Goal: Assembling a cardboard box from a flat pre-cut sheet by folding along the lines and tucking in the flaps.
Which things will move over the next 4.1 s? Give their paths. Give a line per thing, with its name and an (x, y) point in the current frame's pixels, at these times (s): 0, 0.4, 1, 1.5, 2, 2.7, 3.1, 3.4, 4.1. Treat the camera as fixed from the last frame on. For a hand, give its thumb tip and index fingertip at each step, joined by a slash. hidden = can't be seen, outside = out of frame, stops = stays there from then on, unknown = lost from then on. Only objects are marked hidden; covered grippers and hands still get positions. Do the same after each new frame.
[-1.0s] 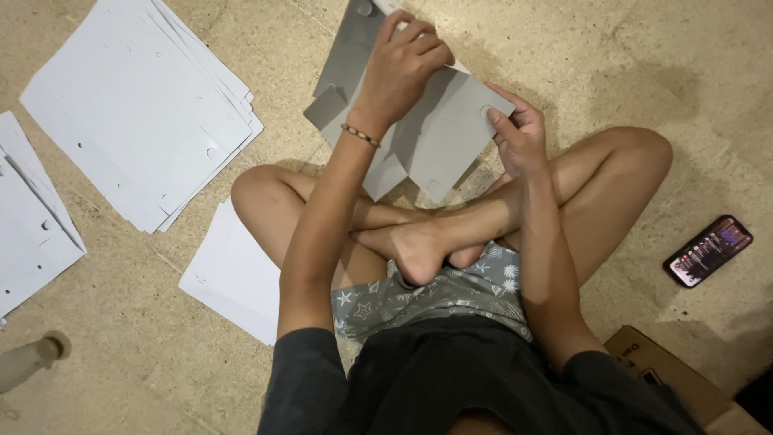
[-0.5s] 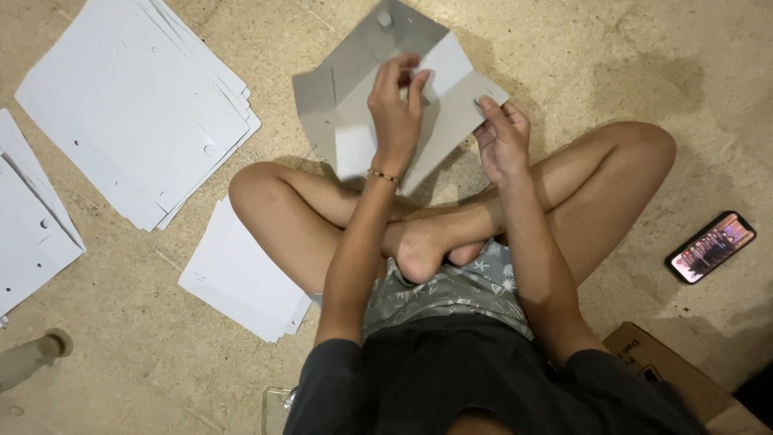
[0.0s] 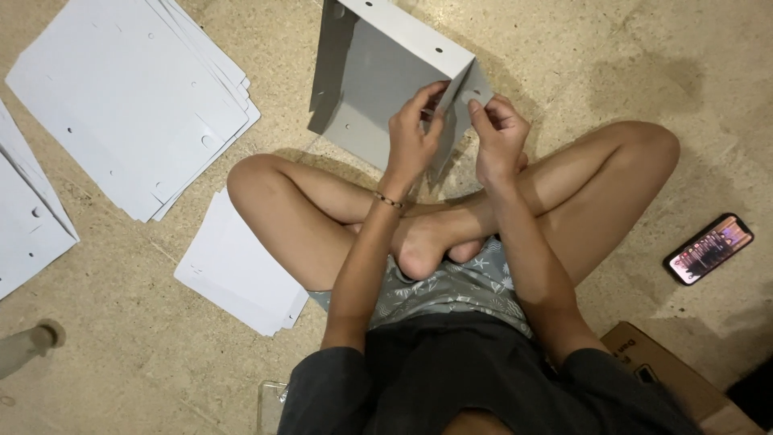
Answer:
grey and white cardboard box: (393, 87) (393, 85) (396, 84) (390, 86) (401, 85) (425, 96) (414, 105) (411, 92) (403, 80)
left hand: (440, 115)/(446, 87) (441, 116)/(449, 90) (452, 122)/(463, 95) (456, 124)/(465, 85) (445, 117)/(455, 76) (351, 138)/(357, 131) (380, 138)/(382, 141) (390, 122)/(389, 119) (407, 162)/(404, 118)
right hand: (474, 104)/(471, 105) (462, 104)/(465, 100) (464, 105)/(467, 100) (466, 116)/(459, 94) (495, 106)/(508, 84) (412, 183)/(426, 155) (438, 145)/(439, 147) (434, 121)/(431, 115) (401, 152)/(415, 122)

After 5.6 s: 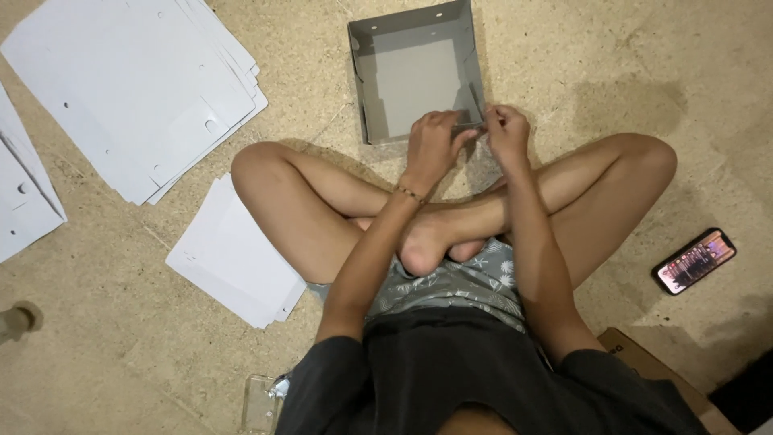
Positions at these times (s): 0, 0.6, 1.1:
grey and white cardboard box: (415, 75) (405, 79) (400, 81)
left hand: (478, 133)/(461, 114) (465, 134)/(455, 99) (461, 136)/(452, 104)
right hand: (490, 107)/(484, 115) (476, 106)/(475, 115) (469, 110)/(471, 121)

